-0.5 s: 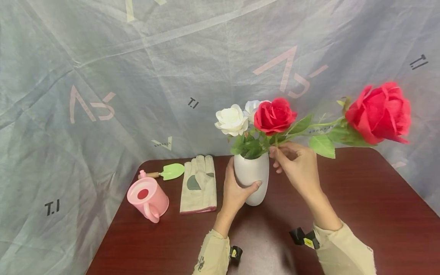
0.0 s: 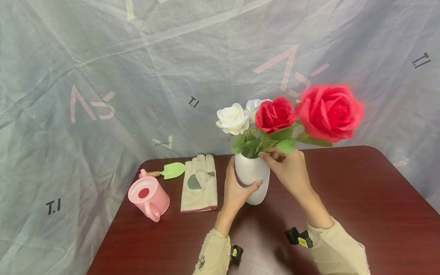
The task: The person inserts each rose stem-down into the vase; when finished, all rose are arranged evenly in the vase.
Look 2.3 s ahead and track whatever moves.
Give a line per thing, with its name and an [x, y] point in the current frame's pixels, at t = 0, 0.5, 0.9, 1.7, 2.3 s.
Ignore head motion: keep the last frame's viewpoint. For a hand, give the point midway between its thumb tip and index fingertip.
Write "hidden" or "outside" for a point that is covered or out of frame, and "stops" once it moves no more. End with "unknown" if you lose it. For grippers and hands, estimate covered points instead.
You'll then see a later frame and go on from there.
large red rose: [329, 113] [321, 114] stops
left hand: [251, 167] [250, 167] [249, 169] [240, 185] [248, 175]
right hand: [265, 155] [264, 159] [286, 175] [283, 169] [272, 148]

